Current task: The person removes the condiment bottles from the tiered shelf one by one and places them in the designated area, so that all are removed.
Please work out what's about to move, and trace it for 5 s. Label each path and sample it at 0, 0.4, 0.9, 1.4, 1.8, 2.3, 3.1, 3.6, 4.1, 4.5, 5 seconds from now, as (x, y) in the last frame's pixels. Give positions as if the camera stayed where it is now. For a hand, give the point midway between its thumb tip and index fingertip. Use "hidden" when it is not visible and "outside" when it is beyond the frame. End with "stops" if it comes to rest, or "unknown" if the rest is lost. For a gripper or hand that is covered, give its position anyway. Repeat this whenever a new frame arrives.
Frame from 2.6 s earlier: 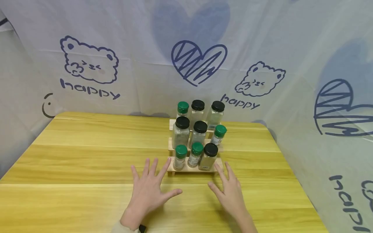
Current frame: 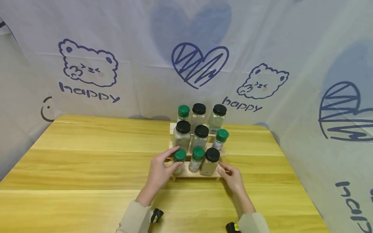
small green-capped spice bottle: (179, 161) (173, 160) (163, 153) (158, 144) (160, 141) stops
left hand: (180, 153) (174, 150) (165, 144) (159, 136) (161, 133) (163, 133) (162, 134) (157, 135) (157, 136) (161, 138) (170, 144)

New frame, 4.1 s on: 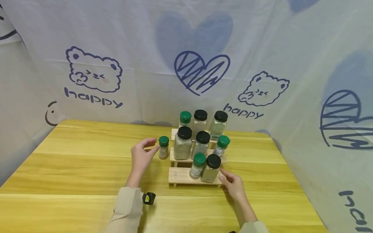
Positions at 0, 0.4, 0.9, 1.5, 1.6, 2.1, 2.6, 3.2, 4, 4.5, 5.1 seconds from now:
small green-capped spice bottle: (198, 166) (198, 166) (198, 166) (198, 166) (198, 166) (197, 165) (197, 166) (192, 166) (182, 166) (173, 163) (162, 157)
left hand: (159, 141) (162, 143) (172, 148) (188, 154) (191, 155) (198, 156) (199, 157) (194, 156) (183, 156) (174, 153) (162, 149)

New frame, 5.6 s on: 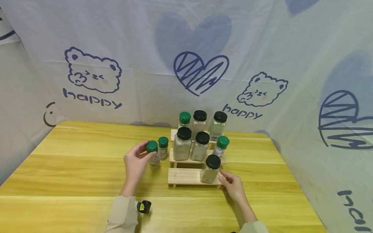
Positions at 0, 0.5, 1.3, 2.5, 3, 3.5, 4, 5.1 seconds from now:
left hand: (153, 145) (151, 141) (152, 139) (152, 144) (162, 148) (174, 151) (191, 155) (211, 157)

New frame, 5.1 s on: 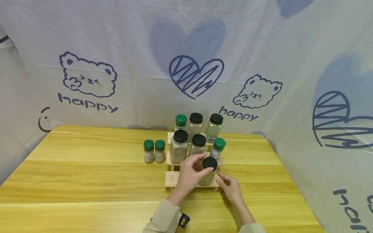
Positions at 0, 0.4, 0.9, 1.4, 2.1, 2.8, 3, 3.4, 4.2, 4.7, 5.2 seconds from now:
black-capped jar of tan spice: (207, 171) (208, 171) (207, 172) (203, 171) (190, 169) (177, 169) (172, 167) (163, 165) (142, 160) (137, 155) (135, 150)
left hand: (208, 159) (210, 161) (210, 162) (206, 162) (192, 160) (179, 159) (174, 158) (164, 156) (143, 151) (138, 146) (137, 141)

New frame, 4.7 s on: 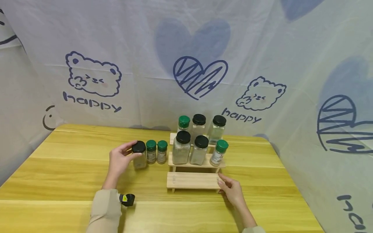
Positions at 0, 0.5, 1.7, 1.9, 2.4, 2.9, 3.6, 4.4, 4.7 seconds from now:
left hand: (140, 145) (139, 141) (138, 139) (138, 139) (136, 140) (140, 143) (156, 145) (175, 138) (180, 138)

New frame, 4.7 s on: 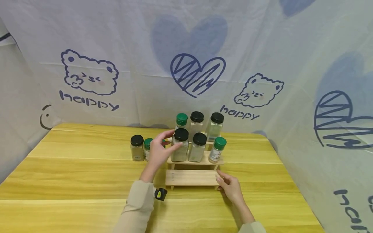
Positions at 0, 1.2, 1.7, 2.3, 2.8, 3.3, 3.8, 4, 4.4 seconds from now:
black-capped jar of pale spice: (180, 145) (180, 145) (178, 146) (167, 146) (160, 148) (158, 152) (159, 157) stops
left hand: (178, 136) (180, 138) (177, 139) (167, 140) (159, 142) (158, 146) (158, 151) stops

